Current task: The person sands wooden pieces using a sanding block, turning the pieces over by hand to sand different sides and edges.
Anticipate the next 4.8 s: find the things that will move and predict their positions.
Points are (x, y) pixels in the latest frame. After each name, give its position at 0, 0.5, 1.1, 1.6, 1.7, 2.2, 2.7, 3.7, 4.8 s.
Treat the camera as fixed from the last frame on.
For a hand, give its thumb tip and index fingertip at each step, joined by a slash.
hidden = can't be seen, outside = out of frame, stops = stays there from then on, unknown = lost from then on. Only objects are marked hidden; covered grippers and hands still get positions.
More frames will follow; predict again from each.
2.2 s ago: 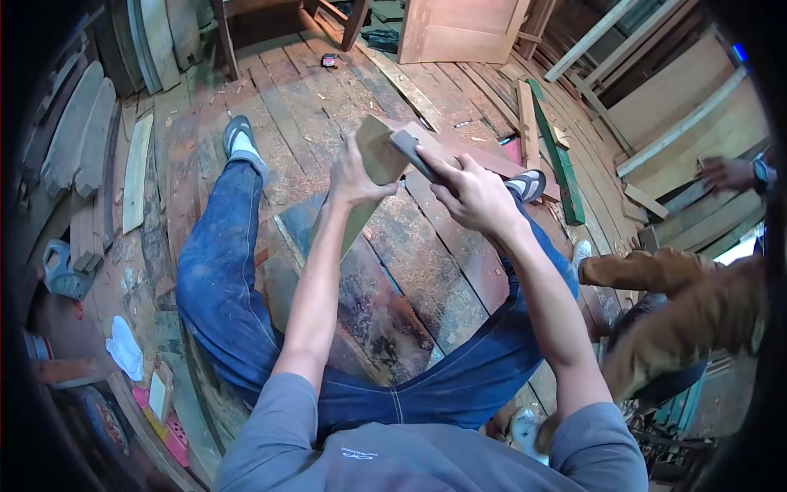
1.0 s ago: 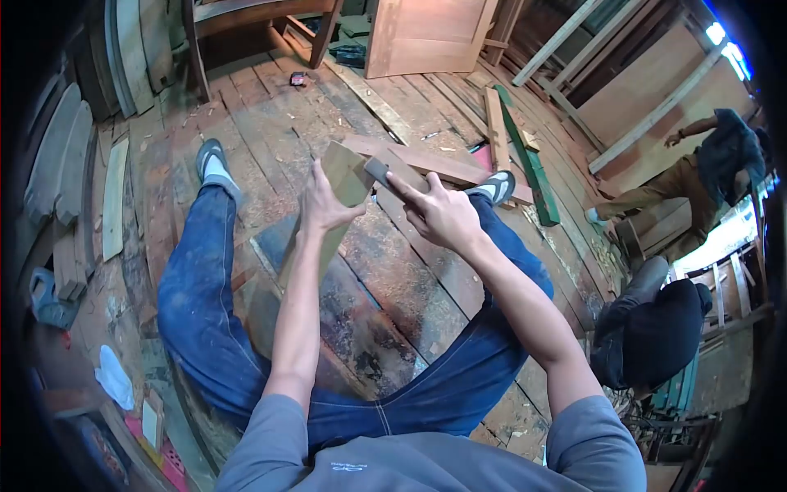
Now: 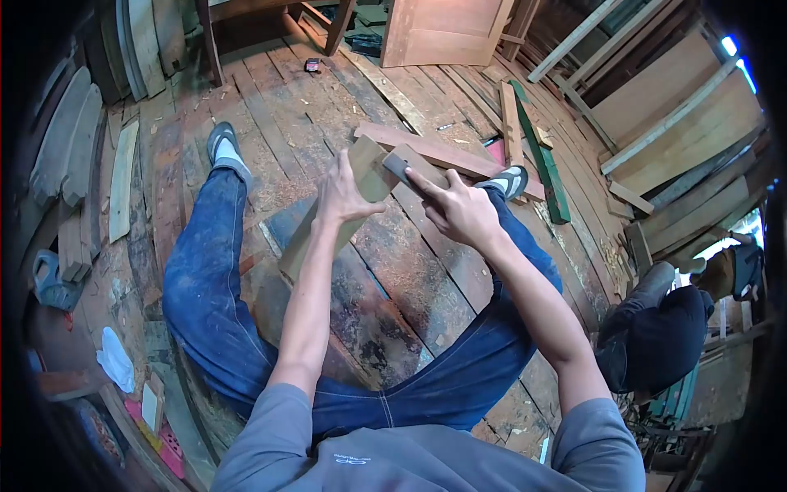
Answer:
thick wooden piece with a shaped end: (346, 199) (345, 194) (338, 185) (368, 196) (366, 196) (367, 195) (367, 195) (343, 188) (345, 187)
long wooden sanding block wrapped with sandpaper: (430, 194) (432, 188) (458, 198) (422, 165) (419, 163) (434, 169) (434, 168) (452, 177) (434, 177)
left hand: (380, 202)/(345, 147) (381, 198)/(345, 141) (365, 190)/(325, 141) (399, 201)/(357, 144) (397, 198)/(355, 144) (395, 201)/(356, 144) (394, 203)/(358, 147) (369, 189)/(328, 140) (373, 190)/(329, 138)
right hand: (430, 207)/(409, 171) (428, 200)/(409, 164) (457, 211)/(443, 172) (412, 176)/(393, 140) (410, 173)/(392, 136) (415, 174)/(398, 136) (417, 174)/(397, 135) (437, 181)/(460, 132) (423, 193)/(428, 147)

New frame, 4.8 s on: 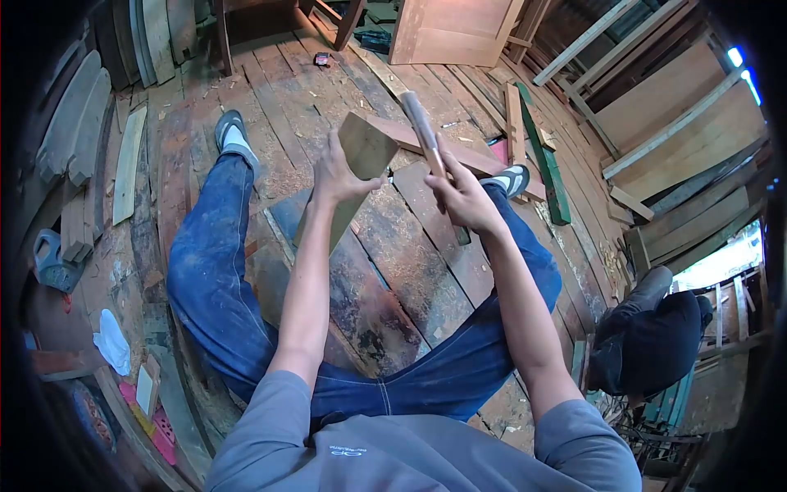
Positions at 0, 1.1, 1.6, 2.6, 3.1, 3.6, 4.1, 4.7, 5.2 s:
thick wooden piece with a shaped end: (352, 175) (340, 171) (345, 173) (339, 171) (333, 171) (338, 166) (354, 174) (357, 179) (364, 182)
long wooden sanding block wrapped with sandpaper: (439, 166) (441, 164) (432, 162) (418, 154) (421, 156) (428, 158) (442, 147) (459, 159) (420, 155)
left hand: (379, 178)/(338, 127) (361, 173)/(324, 123) (368, 176)/(328, 125) (362, 174)/(321, 128) (358, 174)/(315, 128) (361, 170)/(319, 125) (379, 180)/(334, 133) (382, 180)/(344, 135) (389, 187)/(352, 136)
right hand: (429, 181)/(434, 138) (443, 169)/(430, 162) (434, 168)/(420, 162) (414, 170)/(401, 129) (413, 169)/(398, 129) (419, 171)/(409, 133) (437, 157)/(430, 130) (460, 154)/(444, 166) (418, 173)/(411, 135)

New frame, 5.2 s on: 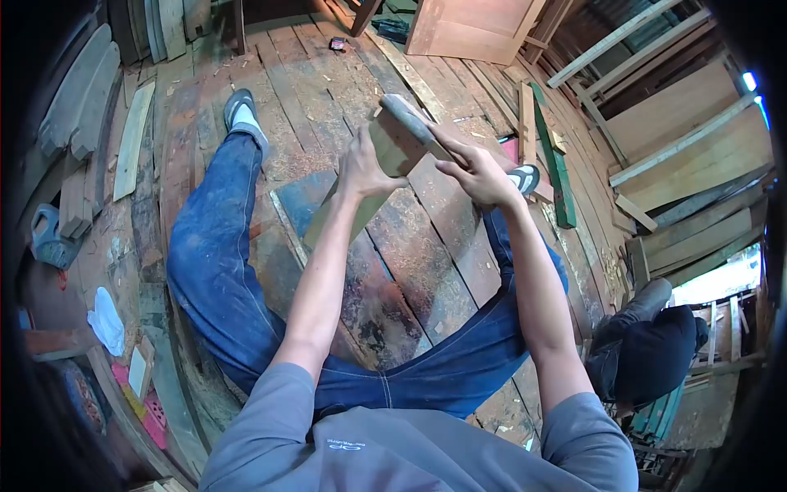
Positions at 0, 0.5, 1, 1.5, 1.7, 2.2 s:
left hand: (404, 177)/(369, 122) (394, 172)/(361, 117) (388, 165)/(354, 113) (395, 173)/(356, 120) (396, 176)/(358, 124) (404, 184)/(373, 130)
right hand: (437, 165)/(433, 125) (441, 164)/(429, 129) (447, 167)/(438, 127) (444, 165)/(426, 130) (436, 164)/(416, 130) (444, 169)/(421, 138)

